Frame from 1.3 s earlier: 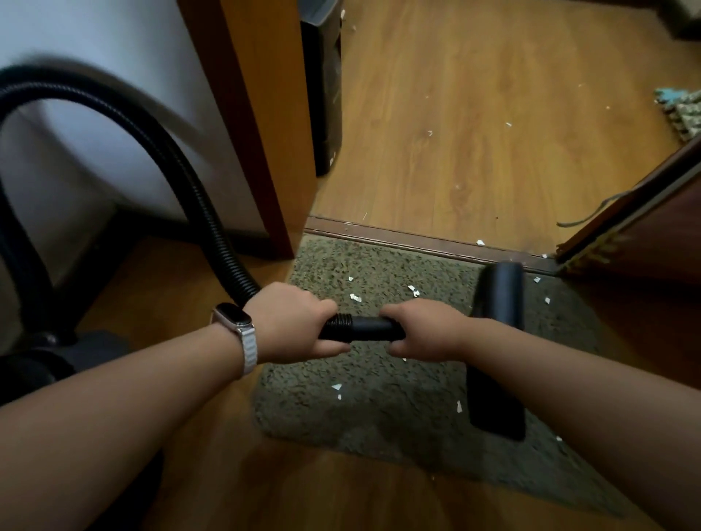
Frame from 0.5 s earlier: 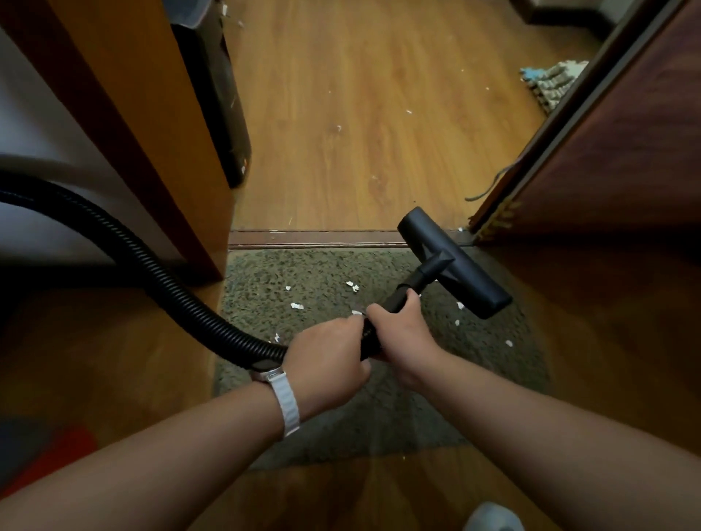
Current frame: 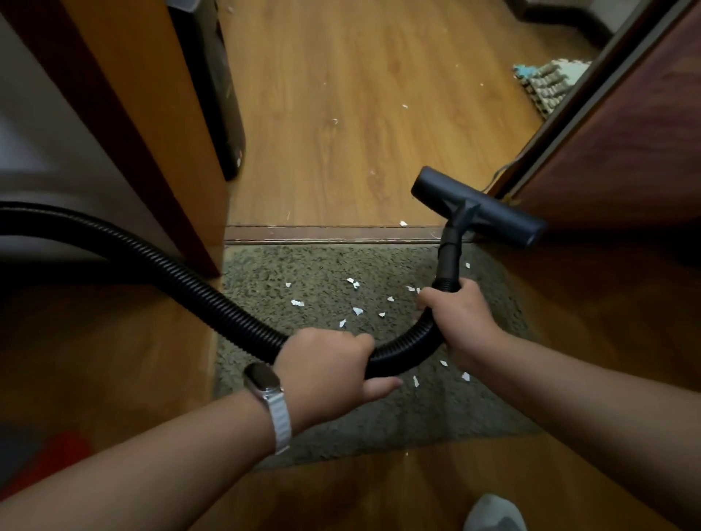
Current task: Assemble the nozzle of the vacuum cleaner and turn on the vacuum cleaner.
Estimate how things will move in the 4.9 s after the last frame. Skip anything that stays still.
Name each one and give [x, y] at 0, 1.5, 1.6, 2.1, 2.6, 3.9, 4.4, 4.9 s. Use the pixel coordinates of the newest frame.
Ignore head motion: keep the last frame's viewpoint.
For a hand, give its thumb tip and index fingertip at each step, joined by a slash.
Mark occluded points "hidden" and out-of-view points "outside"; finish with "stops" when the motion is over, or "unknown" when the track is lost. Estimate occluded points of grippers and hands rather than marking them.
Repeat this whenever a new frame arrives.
black vacuum floor nozzle: [473, 210] [298, 291] [303, 285] [310, 281] [311, 280] outside outside outside
black ribbed vacuum hose: [181, 282] [305, 408] [302, 403] [310, 406] [303, 405] outside outside outside
red and black vacuum cleaner body: [27, 465] hidden hidden hidden hidden outside outside outside
left hand: [406, 378]/[360, 358] [296, 251]/[286, 268] [293, 248]/[288, 266] [295, 254]/[300, 267] [293, 253]/[300, 262] outside outside outside
right hand: [415, 297]/[433, 286] [454, 331]/[439, 304] [448, 323]/[444, 296] [434, 339]/[442, 325] [412, 341]/[421, 333] [208, 414]/[213, 402] [114, 443]/[118, 425] [150, 430]/[144, 420]

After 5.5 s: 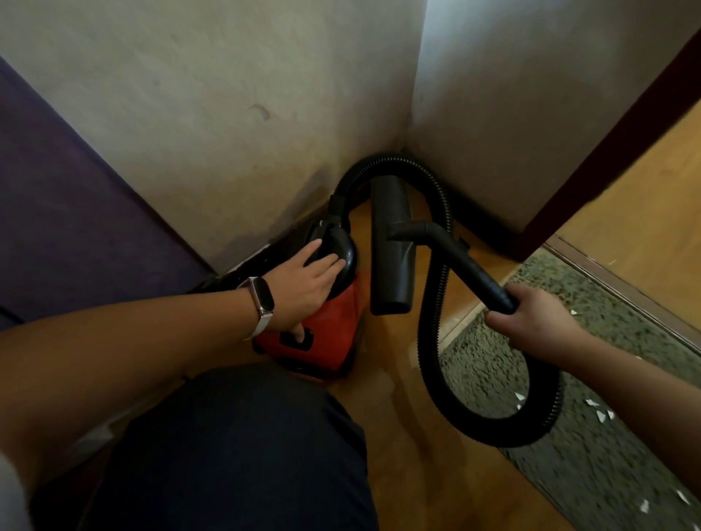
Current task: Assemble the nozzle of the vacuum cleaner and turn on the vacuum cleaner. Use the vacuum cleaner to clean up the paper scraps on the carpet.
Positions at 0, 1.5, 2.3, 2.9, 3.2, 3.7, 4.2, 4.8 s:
black vacuum floor nozzle: [395, 241] [460, 245] [568, 249] outside outside [641, 314] [588, 335] [535, 330]
black ribbed vacuum hose: [434, 381] [485, 389] [539, 423] [548, 397] [550, 377] [547, 353] [510, 358] [481, 353]
red and black vacuum cleaner body: [318, 312] [337, 298] [368, 299] [399, 280] stops
left hand: [305, 333]/[336, 266] [364, 236]/[354, 220] [457, 281]/[463, 245] [505, 373]/[544, 366] [539, 440]/[551, 419] [556, 379]/[549, 348] [528, 390]/[513, 359] [496, 395]/[485, 361]
right hand: [487, 317]/[494, 312] [556, 338]/[564, 329] [674, 380]/[680, 373] outside outside outside [650, 436]/[666, 436] [590, 404]/[607, 413]

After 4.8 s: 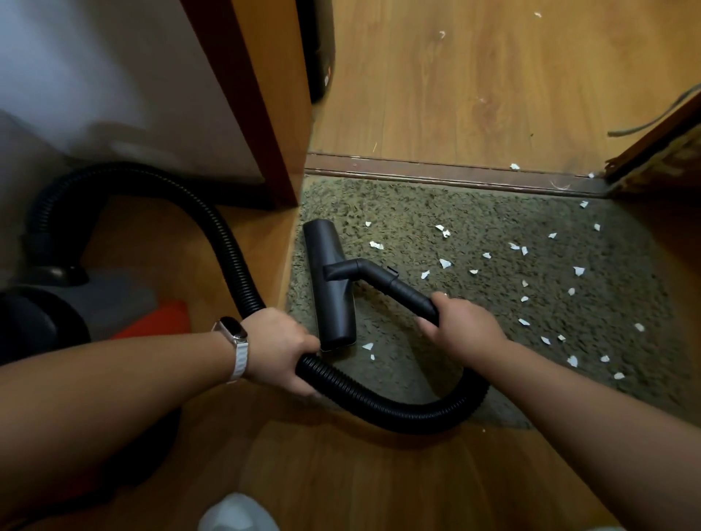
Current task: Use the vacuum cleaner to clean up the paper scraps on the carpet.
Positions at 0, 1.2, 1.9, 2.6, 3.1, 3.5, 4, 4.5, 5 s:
black vacuum floor nozzle: [333, 279] [410, 224] [364, 245] [350, 232] [403, 226] [345, 233] [392, 211] [334, 246] [426, 209]
black ribbed vacuum hose: [290, 353] [314, 306] [309, 307] [305, 292] [318, 292] [306, 292] [315, 284] [305, 293] [325, 285]
left hand: [322, 393]/[303, 355] [346, 334]/[318, 303] [337, 334]/[311, 302] [334, 320]/[308, 288] [348, 318]/[321, 288] [333, 321]/[311, 290] [344, 311]/[317, 280] [332, 318]/[315, 289] [356, 309]/[332, 280]
right hand: [415, 315]/[432, 311] [477, 284]/[493, 287] [441, 287]/[451, 277] [428, 265]/[437, 260] [467, 281]/[483, 286] [423, 269]/[433, 265] [457, 263]/[470, 265] [417, 276]/[426, 272] [483, 277]/[496, 280]

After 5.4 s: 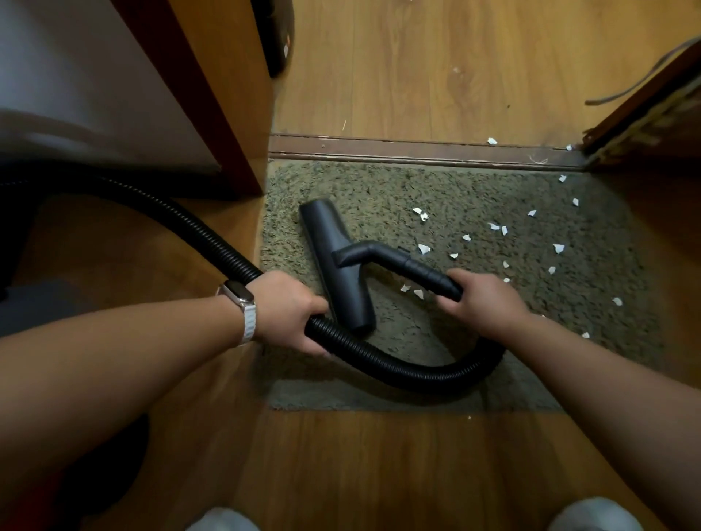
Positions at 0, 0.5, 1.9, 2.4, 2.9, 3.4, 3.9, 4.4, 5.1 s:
black vacuum floor nozzle: [341, 263] [333, 341] [434, 257] [421, 262] [424, 267] [424, 263] [434, 248] [464, 221] [392, 231]
black ribbed vacuum hose: [301, 320] [292, 369] [359, 306] [369, 308] [364, 314] [366, 311] [366, 309] [366, 293] [345, 292]
left hand: [333, 349]/[311, 315] [342, 427]/[327, 379] [399, 336]/[375, 301] [412, 346]/[385, 305] [411, 361]/[382, 312] [407, 354]/[379, 310] [410, 352]/[379, 306] [417, 330]/[385, 293] [388, 324]/[358, 289]
right hand: [437, 297]/[446, 289] [440, 349]/[441, 328] [525, 312]/[529, 300] [508, 321]/[515, 312] [518, 322]/[523, 309] [512, 325]/[518, 316] [519, 314]/[526, 308] [532, 291]/[540, 290] [481, 274]/[489, 269]

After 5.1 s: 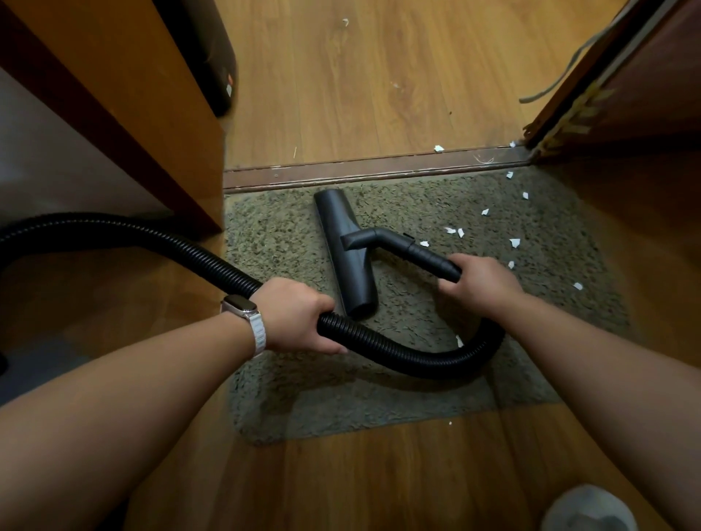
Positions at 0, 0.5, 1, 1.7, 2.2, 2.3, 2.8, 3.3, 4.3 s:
black vacuum floor nozzle: [349, 250] [401, 237] [403, 255] [462, 235] [475, 238] [485, 234] [438, 239] [448, 239] [509, 206]
black ribbed vacuum hose: [307, 317] [332, 315] [355, 300] [415, 305] [431, 306] [433, 305] [413, 309] [415, 313] [447, 288]
red and black vacuum cleaner body: [38, 438] [38, 438] [38, 438] [38, 438] [38, 438] [38, 438] [162, 400] [159, 408] [184, 385]
left hand: [348, 345]/[317, 314] [372, 343]/[342, 310] [410, 329]/[376, 297] [491, 323]/[430, 303] [502, 326]/[445, 305] [502, 325]/[449, 305] [483, 332]/[435, 311] [495, 331]/[438, 310] [516, 304]/[469, 282]
right hand: [439, 280]/[447, 274] [477, 292]/[488, 286] [504, 275]/[512, 269] [556, 259]/[563, 252] [569, 267]/[573, 260] [577, 265]/[580, 257] [530, 256]/[537, 251] [541, 259]/[545, 251] [597, 248]/[597, 240]

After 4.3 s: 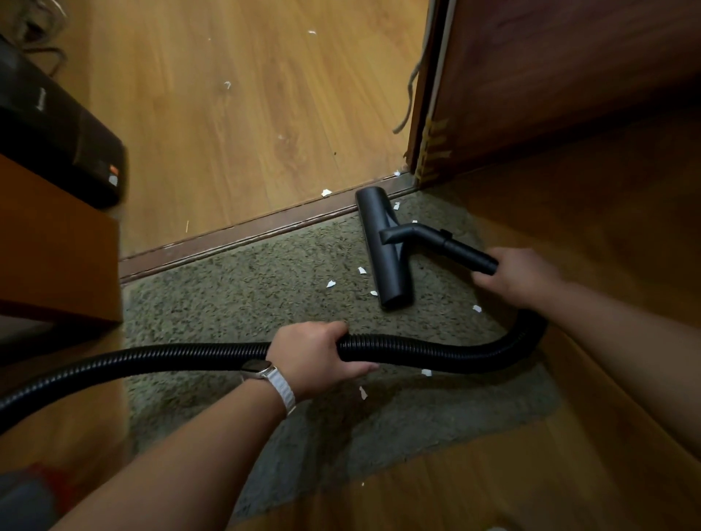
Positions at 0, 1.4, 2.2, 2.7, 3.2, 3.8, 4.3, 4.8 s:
black vacuum floor nozzle: [388, 244] [372, 270] [359, 305] [369, 317] [391, 290] [376, 308] [415, 230] [412, 205]
black ribbed vacuum hose: [323, 349] [315, 373] [315, 385] [328, 392] [333, 379] [339, 382] [338, 345] [340, 327]
left hand: [377, 361]/[334, 344] [372, 390]/[327, 372] [368, 406]/[329, 383] [379, 419]/[338, 391] [386, 401]/[342, 379] [394, 405]/[357, 375] [395, 363]/[348, 349] [395, 334]/[355, 322]
right hand: [474, 273]/[478, 262] [465, 284]/[470, 273] [459, 312]/[458, 301] [472, 331]/[473, 320] [490, 310]/[492, 297] [479, 324]/[478, 310] [506, 278]/[514, 268] [499, 232]/[508, 225]

